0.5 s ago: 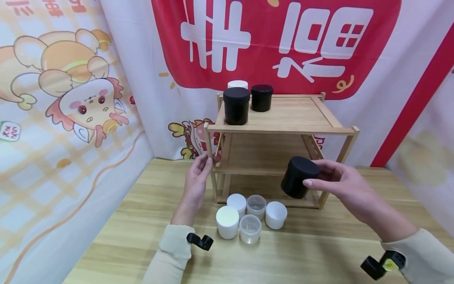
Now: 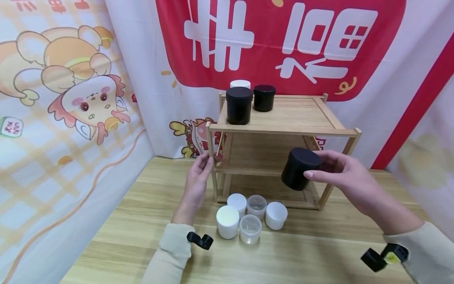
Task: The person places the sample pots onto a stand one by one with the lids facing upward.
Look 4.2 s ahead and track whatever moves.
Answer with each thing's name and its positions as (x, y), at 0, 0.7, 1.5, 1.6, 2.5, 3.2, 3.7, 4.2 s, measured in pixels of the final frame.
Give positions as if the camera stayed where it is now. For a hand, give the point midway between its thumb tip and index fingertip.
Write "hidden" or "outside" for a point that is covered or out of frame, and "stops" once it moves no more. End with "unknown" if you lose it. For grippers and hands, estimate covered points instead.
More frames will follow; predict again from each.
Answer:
black sample pot: (300, 169) (292, 142) (279, 109) (277, 107) (267, 104) (265, 101) stops
right hand: (303, 163) (294, 136) (280, 102) (278, 100) (267, 96) (264, 94) stops

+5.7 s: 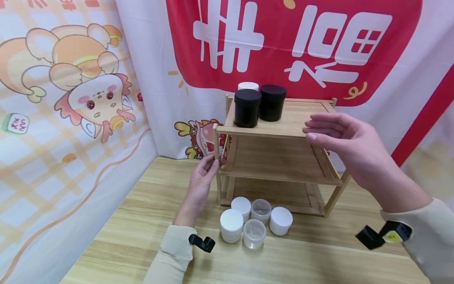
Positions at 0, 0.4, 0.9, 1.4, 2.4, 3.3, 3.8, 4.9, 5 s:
right hand: (307, 126) (314, 150) (306, 176) (300, 189) (290, 202) (281, 212) (277, 214) (279, 219) (280, 218)

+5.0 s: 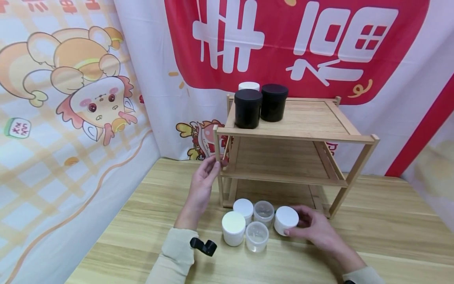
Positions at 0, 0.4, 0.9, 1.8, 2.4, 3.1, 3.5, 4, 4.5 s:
white sample pot: (286, 221) (291, 209) (293, 185) (303, 162) (296, 134) (282, 115) (276, 113) stops
right hand: (283, 220) (288, 206) (291, 182) (303, 158) (293, 128) (280, 109) (274, 108) stops

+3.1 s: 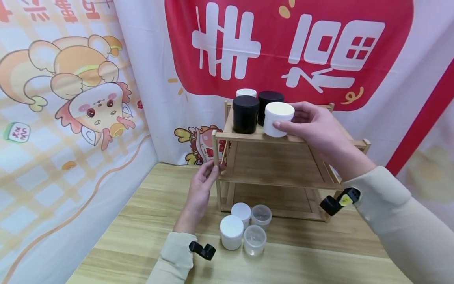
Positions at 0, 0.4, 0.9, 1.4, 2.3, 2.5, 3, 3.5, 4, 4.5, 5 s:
right hand: (276, 114) (270, 113) (269, 114) (268, 114) (269, 116) (269, 116) (277, 113) (296, 123) (304, 145) (305, 166) (294, 188)

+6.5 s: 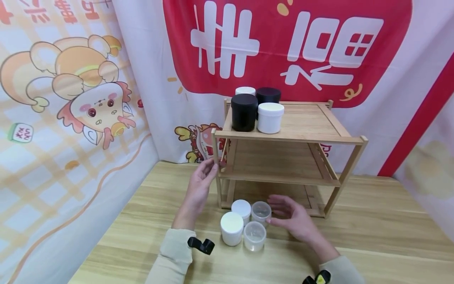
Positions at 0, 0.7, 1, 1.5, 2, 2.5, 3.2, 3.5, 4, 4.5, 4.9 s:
clear plastic sample pot: (260, 213) (260, 213) (261, 214) (263, 212) (270, 203) (277, 200) (293, 189) (303, 175) (312, 133) (300, 108) (293, 104)
right hand: (265, 208) (261, 212) (261, 212) (262, 210) (270, 202) (277, 197) (296, 186) (304, 171) (316, 125) (301, 98) (293, 94)

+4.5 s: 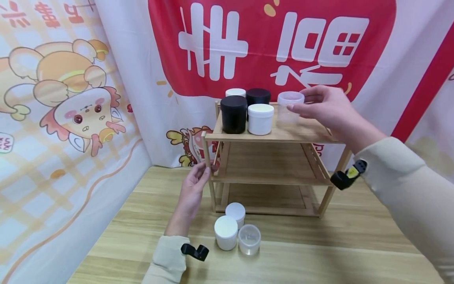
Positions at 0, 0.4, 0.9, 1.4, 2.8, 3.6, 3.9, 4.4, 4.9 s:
clear plastic sample pot: (289, 108) (283, 104) (281, 103) stops
right hand: (290, 98) (283, 94) (281, 93) (280, 95) (313, 108) (289, 182) (274, 197) (262, 210) (253, 222)

